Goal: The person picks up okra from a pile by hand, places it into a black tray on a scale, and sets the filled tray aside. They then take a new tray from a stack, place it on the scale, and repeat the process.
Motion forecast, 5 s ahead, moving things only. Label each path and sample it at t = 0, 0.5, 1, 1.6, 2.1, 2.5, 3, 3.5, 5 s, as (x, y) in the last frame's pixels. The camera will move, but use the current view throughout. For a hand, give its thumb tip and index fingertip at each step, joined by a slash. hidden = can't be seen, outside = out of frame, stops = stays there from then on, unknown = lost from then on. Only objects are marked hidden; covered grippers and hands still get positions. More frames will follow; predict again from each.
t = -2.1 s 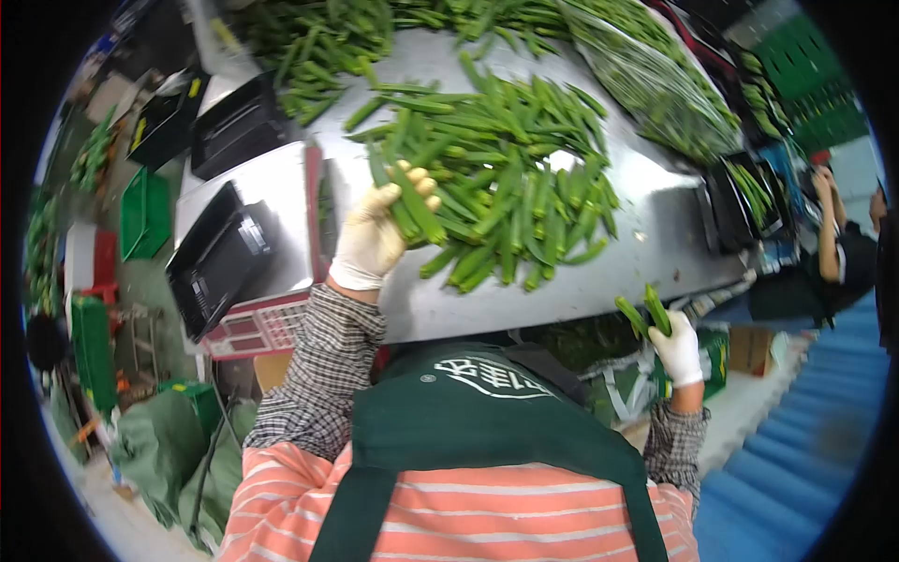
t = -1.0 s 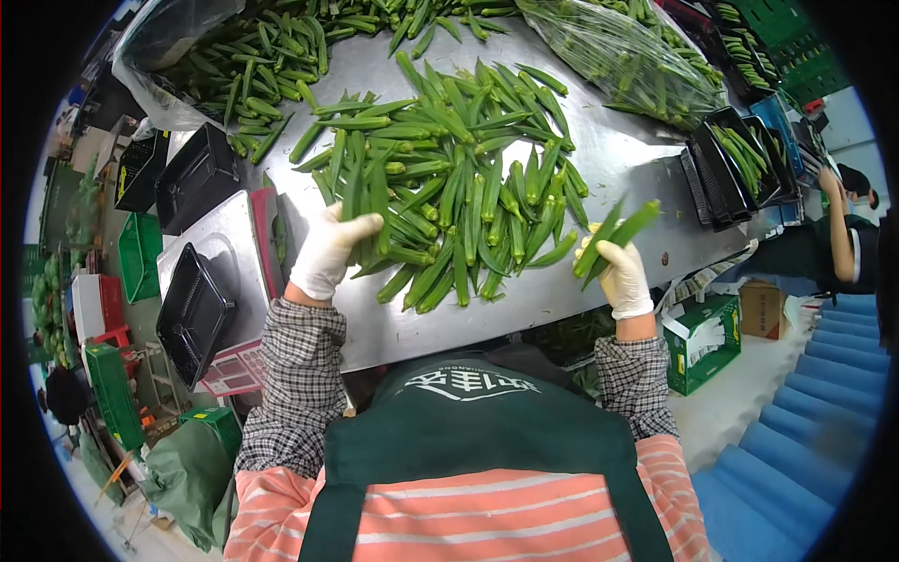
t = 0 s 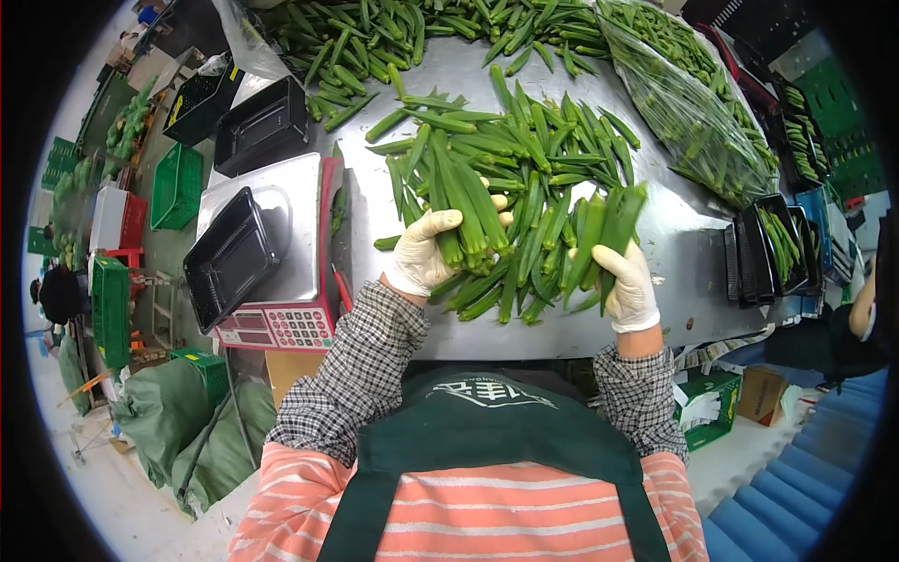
bunch of okra: (465, 208) (375, 233) (225, 264) (245, 269) stops
bunch of okra: (607, 239) (439, 208) (213, 221) (231, 238) stops
okra pod: hidden hidden hidden hidden hidden hidden (441, 254) (383, 265) (137, 320)
few okra pods: hidden hidden hidden hidden hidden hidden hidden (472, 204) (188, 234)
left hand: (459, 214)/(483, 184) (339, 244)/(361, 218) (175, 269)/(187, 246) (187, 308)/(186, 272) (370, 263)/(371, 249) (414, 230)/(397, 223) (432, 284)/(427, 253) (383, 288)/(382, 273) (149, 306)/(152, 300)
right hand: (600, 247)/(593, 218) (378, 254)/(379, 216) (190, 259)/(197, 232) (418, 223)/(416, 210) (459, 238)/(461, 219) (513, 209)/(512, 199) (465, 228)/(467, 212) (474, 225)/(475, 215) (194, 250)/(199, 242)

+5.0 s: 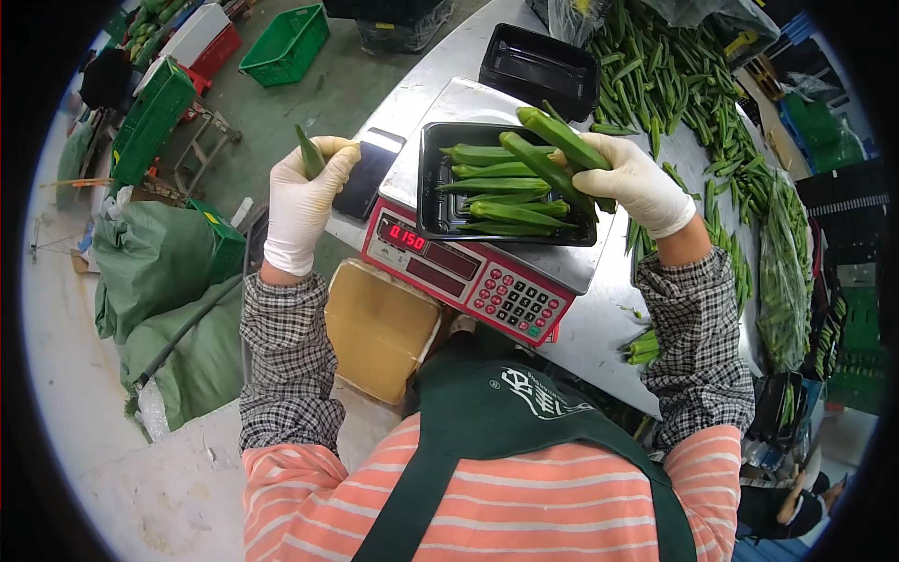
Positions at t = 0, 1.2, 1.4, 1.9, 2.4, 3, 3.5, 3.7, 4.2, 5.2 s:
black plastic tray: (507, 184) (507, 184) (507, 184) (508, 187) (671, 279) (741, 411) stops
black plastic tray: hidden hidden hidden hidden hidden (549, 65) (533, 157) stops
okra pod: (309, 155) (298, 163) (295, 157) (381, 88) (558, 73) (563, 59) (582, 216) (676, 289) hidden hidden
few okra pods: (565, 145) (526, 177) (590, 126) (602, 182) (717, 323) (734, 445) (731, 436) (723, 403) (712, 373) hidden
bunch of okra: hidden hidden hidden hidden hidden hidden hidden hidden (691, 312) (693, 285)
left hand: (349, 151)/(354, 146) (331, 164)/(335, 160) (331, 156)/(335, 154) (413, 94)/(414, 94) (557, 79)/(562, 73) (557, 61)/(557, 50) (565, 215)/(591, 192) (667, 289)/(677, 275) (685, 313)/(699, 303) (695, 304)/(692, 290)
right hand: (580, 177)/(558, 162) (544, 199)/(537, 167) (599, 168)/(596, 151) (598, 208)/(603, 204) (703, 338)/(697, 327) (729, 439)/(723, 437) (723, 439)/(722, 437) (715, 409)/(713, 407) (708, 381)/(714, 379) (736, 393)/(731, 393)

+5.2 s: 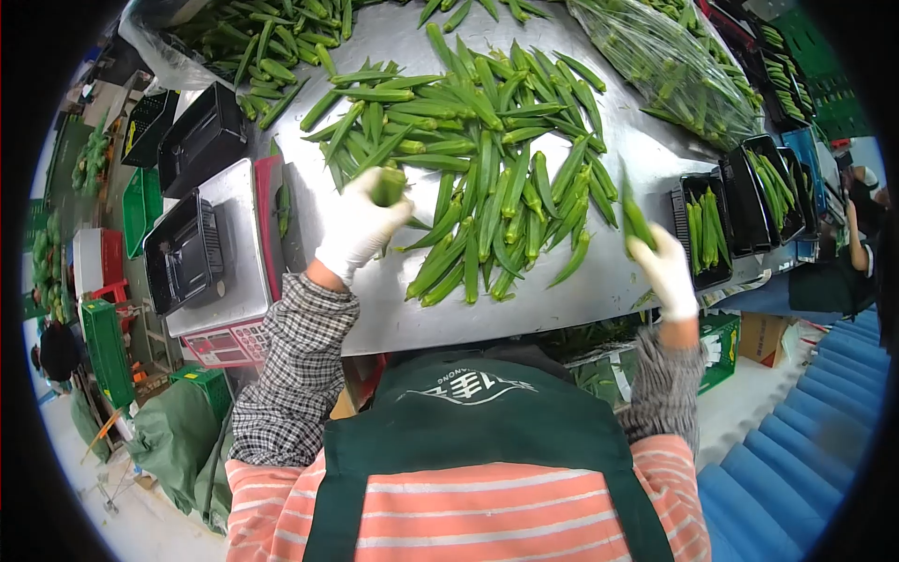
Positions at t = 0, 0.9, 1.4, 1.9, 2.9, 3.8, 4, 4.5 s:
bunch of okra: (388, 185) (354, 274) (542, 321) (388, 237) (364, 252) (429, 245) (380, 273) (115, 292)
bunch of okra: (635, 214) (511, 237) (637, 347) (607, 276) (550, 246) (505, 262) (523, 274) (339, 235)
left hand: (412, 201)/(400, 187) (361, 272)/(369, 250) (562, 345)/(570, 321) (413, 253)/(404, 236) (381, 248)/(382, 230) (429, 272)/(422, 237) (368, 278)/(400, 248) (126, 324)/(107, 277)
right hand: (633, 243)/(631, 243) (493, 256)/(508, 245) (609, 355)/(608, 339) (593, 281)/(602, 272) (538, 264)/(534, 244) (483, 280)/(496, 252) (509, 277)/(499, 247) (329, 255)/(326, 219)

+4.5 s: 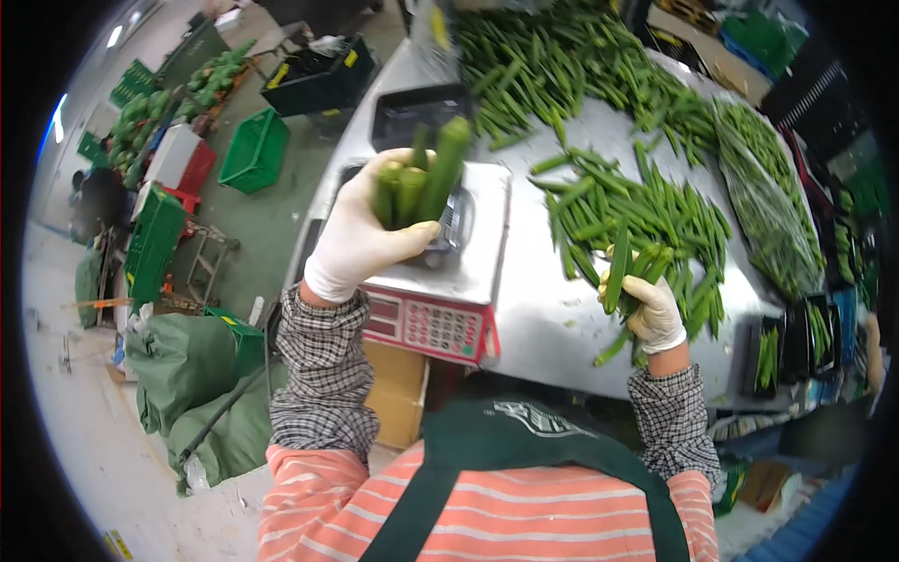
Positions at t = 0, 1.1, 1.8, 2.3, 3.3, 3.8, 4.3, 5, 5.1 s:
bunch of okra: (419, 180) (401, 211) stops
bunch of okra: (632, 271) (588, 212) hidden hidden hidden hidden hidden hidden hidden
few okra pods: hidden hidden hidden hidden hidden (513, 213) (522, 237) (584, 244) (581, 242)
left hand: (436, 220)/(431, 160) (389, 239)/(381, 211) (492, 324)/(492, 301) (557, 319)/(562, 297) (537, 260)/(516, 240) (532, 249)/(511, 227) (535, 255)/(518, 251) (599, 244)/(582, 234) (592, 245)/(576, 235)
right hand: (628, 280)/(615, 256) (585, 228)/(602, 198) (541, 202)/(549, 177) (549, 255)/(542, 240) (614, 277)/(611, 272) (637, 242)/(636, 240) (648, 228)/(641, 217) (652, 231)/(650, 222) (654, 231)/(654, 222)

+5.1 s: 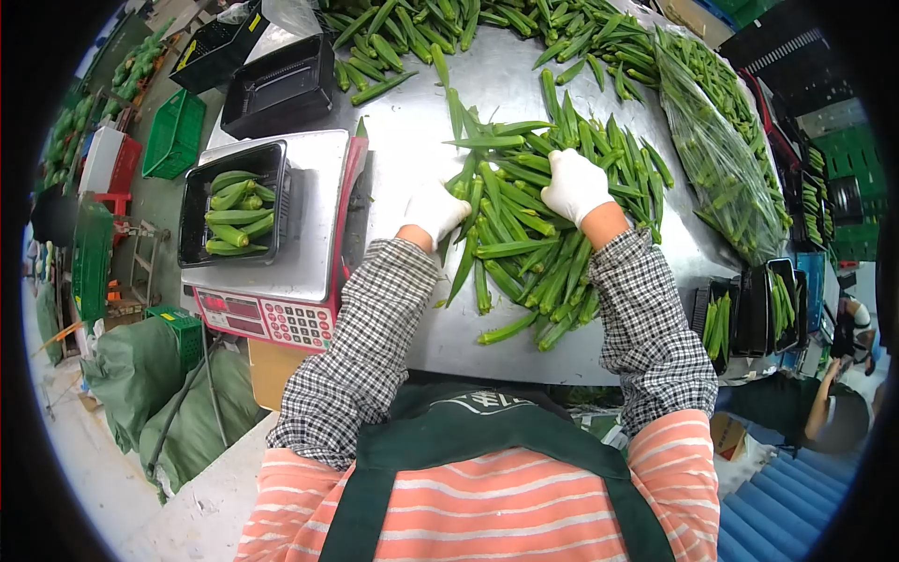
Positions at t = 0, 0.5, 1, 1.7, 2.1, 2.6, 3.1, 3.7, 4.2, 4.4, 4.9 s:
black plastic tray: (233, 204) (233, 204) (233, 204) (233, 204) (233, 204) (233, 204) (233, 204) (233, 204) (233, 204) (233, 204) (286, 218)
few okra pods: (455, 204) (440, 212) (190, 261) (172, 214) (117, 269) (134, 276) (149, 243) (132, 260) (164, 228) (160, 227) (218, 103)
few okra pods: (551, 149) (572, 162) (288, 149) (209, 160) (204, 170) (212, 179) (212, 221) (394, 139) (233, 243) (231, 215) (359, 200)
left hand: (466, 207)/(451, 195) (439, 205)/(448, 198) (179, 298)/(163, 269) (161, 234)/(153, 210) (108, 267)/(103, 254) (125, 272)/(124, 263) (141, 243)/(139, 236) (120, 255)/(124, 250) (156, 226)/(158, 220) (150, 220)/(154, 219) (213, 109)/(216, 101)
right hand: (555, 183)/(557, 171) (592, 195)/(557, 181) (292, 186)/(304, 172) (206, 179)/(225, 158) (202, 186)/(216, 161) (214, 208)/(226, 184) (218, 236)/(222, 215) (386, 156)/(410, 140) (241, 248)/(241, 234) (229, 231)/(242, 212) (341, 228)/(350, 216)

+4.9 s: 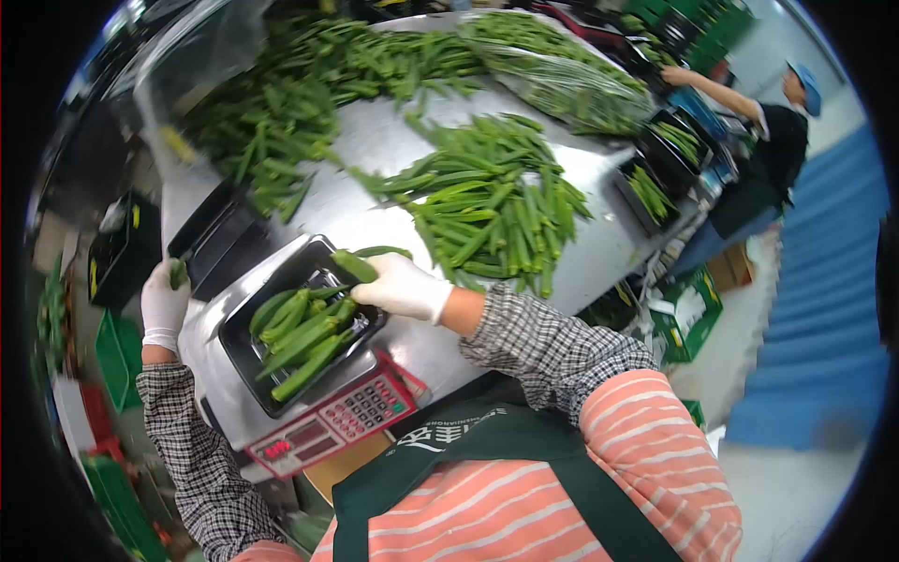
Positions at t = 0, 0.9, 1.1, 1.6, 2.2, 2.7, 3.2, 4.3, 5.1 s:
black plastic tray: (302, 325) (652, 193) (653, 187) (653, 187) (653, 187) (653, 187) (653, 187) hidden hidden
black plastic tray: hidden (222, 233) (234, 294) (246, 324) stops
tall stack of black trays: hidden hidden hidden hidden (386, 74) (386, 74) (375, 59) outside (125, 172)
few okra pods: (177, 273) (177, 256) (212, 352) (417, 244) (435, 194) (391, 249) (391, 249) (391, 249) hidden
few okra pods: (357, 267) (694, 219) (676, 204) (534, 189) (547, 171) hidden hidden hidden hidden
left hand: (180, 275)/(179, 267) (191, 252)/(183, 246) (228, 345)/(224, 332) (438, 238)/(439, 217) (459, 192)/(449, 177) (370, 145)/(350, 156) (314, 138)/(326, 158) (278, 112)/(313, 105) (187, 225)/(184, 228)
right hand: (358, 293)/(355, 286) (682, 214)/(679, 223) (664, 209)/(661, 215) (532, 199)/(539, 196) (541, 183)/(538, 186) (512, 94)/(516, 75) outside outside (99, 106)/(82, 105)

